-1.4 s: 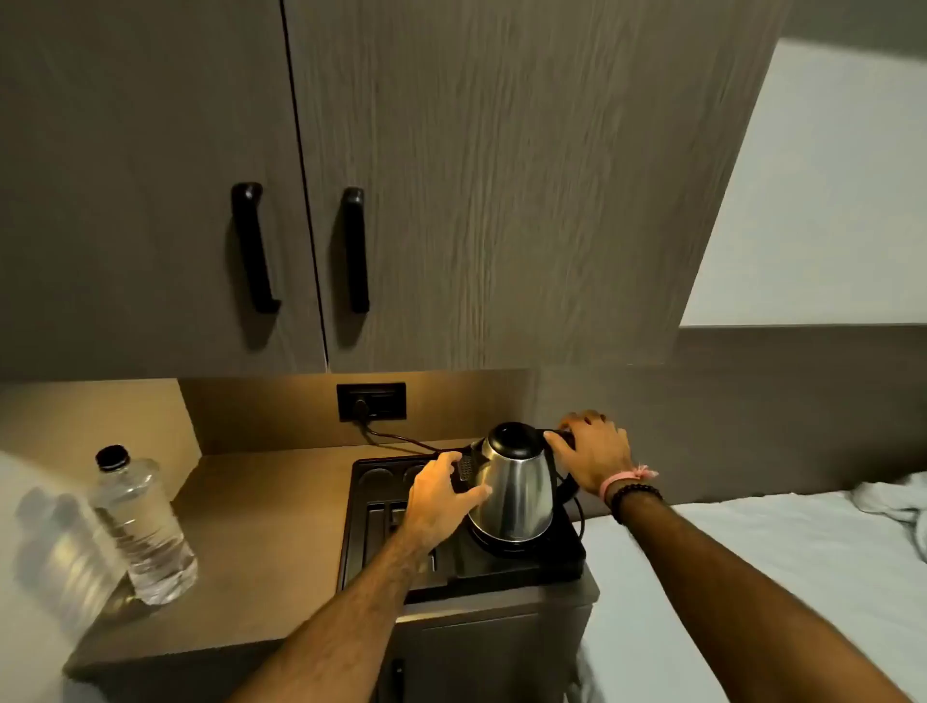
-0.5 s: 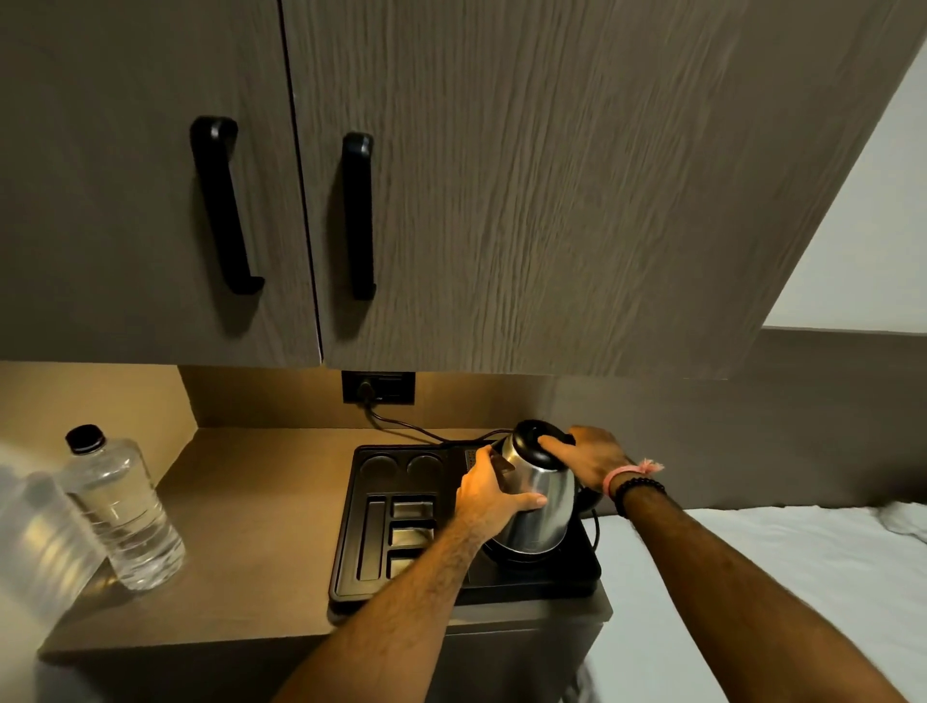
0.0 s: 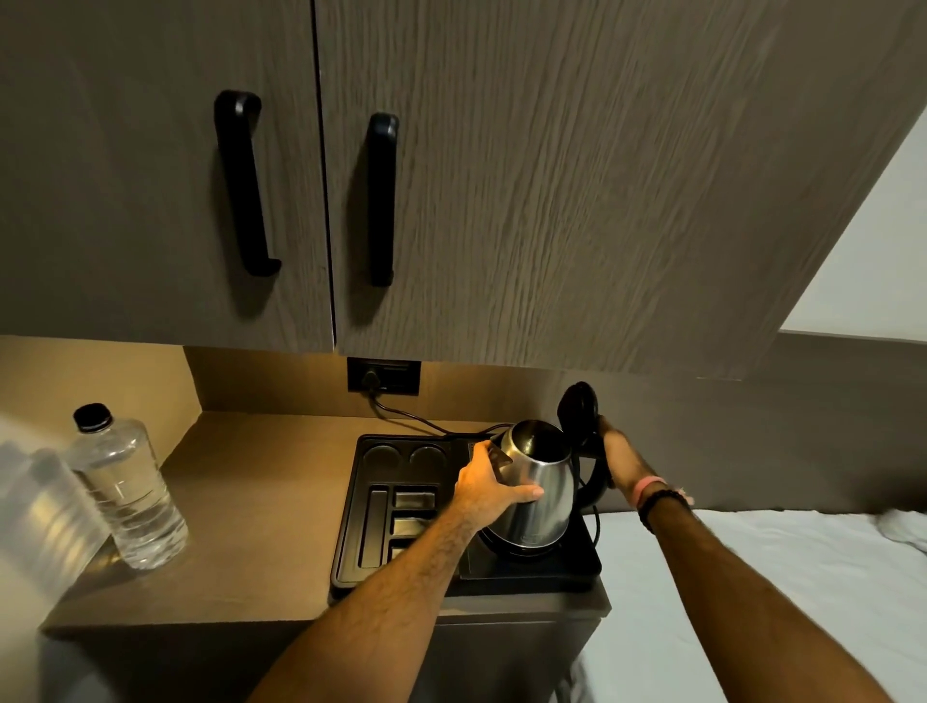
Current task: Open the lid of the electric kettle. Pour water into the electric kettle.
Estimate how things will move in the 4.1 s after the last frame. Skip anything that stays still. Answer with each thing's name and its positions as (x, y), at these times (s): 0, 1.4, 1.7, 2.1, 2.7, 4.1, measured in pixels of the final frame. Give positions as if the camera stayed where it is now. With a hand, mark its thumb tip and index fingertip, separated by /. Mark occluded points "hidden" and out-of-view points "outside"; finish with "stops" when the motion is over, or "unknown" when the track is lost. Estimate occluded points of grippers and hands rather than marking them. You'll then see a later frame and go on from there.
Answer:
stainless steel electric kettle: (533, 487) (282, 472) (267, 484) stops
black bottle cap: (93, 417) (93, 417) (93, 417) (93, 417) hidden (189, 568)
left hand: (545, 494)/(496, 450) (284, 473)/(234, 442) (263, 487)/(216, 458) (263, 488)/(204, 425) (103, 415)/(102, 399) (203, 576)/(189, 568)
right hand: (594, 414)/(565, 425) (319, 391)/(306, 412) (289, 416)/(292, 428) (302, 425)/(307, 406) (297, 412)/(310, 384) (295, 414)/(318, 393)

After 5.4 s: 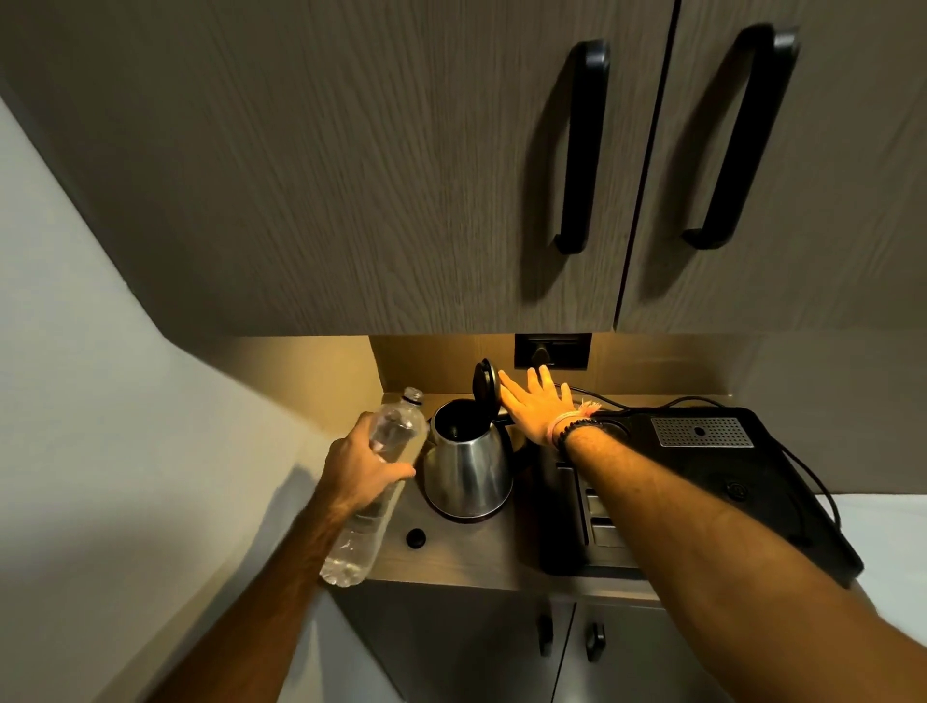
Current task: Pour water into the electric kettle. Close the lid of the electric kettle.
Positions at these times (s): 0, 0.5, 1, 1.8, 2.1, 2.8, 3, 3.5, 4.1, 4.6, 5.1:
clear plastic water bottle: (375, 490) (374, 504) (374, 505) (375, 507) (377, 505) (365, 474) stops
black bottle cap: (416, 538) (416, 538) (416, 538) (416, 538) (416, 538) (416, 538) (416, 538) (416, 535) (357, 402) (344, 410) (346, 407)
left hand: (417, 474)/(387, 428) (418, 495)/(400, 445) (419, 497)/(400, 447) (417, 496)/(397, 443) (427, 487)/(397, 440) (399, 451)/(329, 435) (408, 484)/(336, 462) (421, 553)/(422, 530) (366, 408)/(351, 397) (361, 404)/(345, 403) (344, 410)/(341, 397)

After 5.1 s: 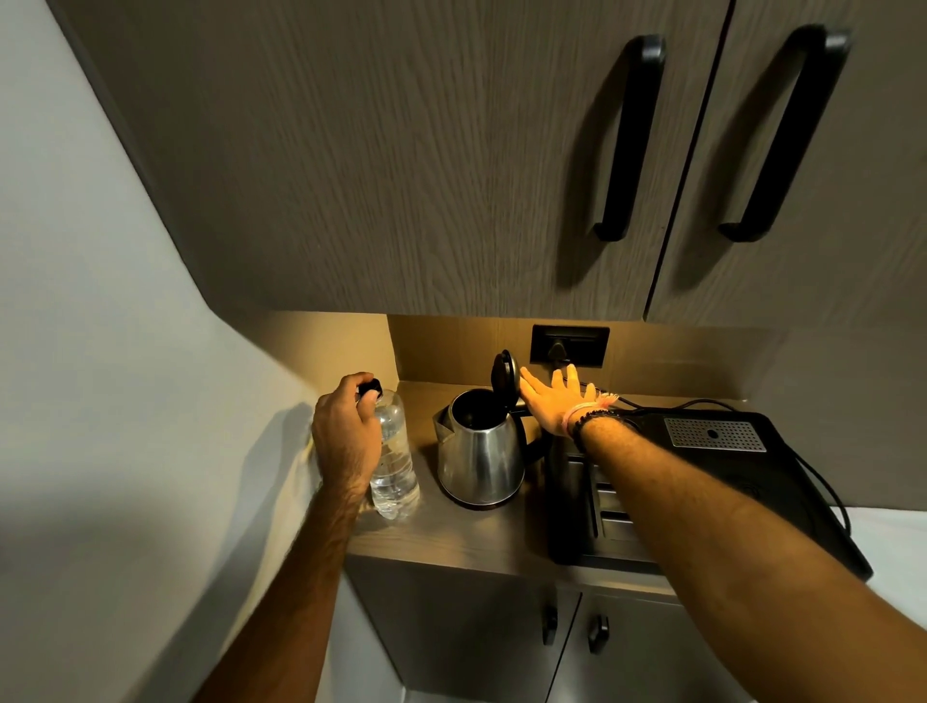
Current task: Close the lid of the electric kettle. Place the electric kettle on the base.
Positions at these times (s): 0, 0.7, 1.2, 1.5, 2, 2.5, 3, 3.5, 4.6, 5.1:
stainless steel electric kettle: (479, 449) (486, 449) (489, 449) (485, 449) (485, 446) (588, 422) (754, 454) (790, 473) (798, 475) (804, 477)
left hand: (368, 390)/(365, 378) (492, 435)/(455, 387) (496, 444)/(453, 393) (497, 424)/(426, 392) (498, 425)/(446, 419) (610, 403)/(549, 382) (805, 445)/(695, 404) (851, 463)/(727, 421) (834, 488)/(722, 418) (827, 506)/(710, 416)
right hand: (516, 386)/(530, 368) (501, 405)/(510, 381) (513, 425)/(513, 386) (515, 421)/(516, 397) (525, 416)/(529, 405) (635, 394)/(639, 380) (823, 429)/(828, 418) (864, 446)/(865, 438) (875, 455)/(895, 424) (864, 470)/(907, 416)

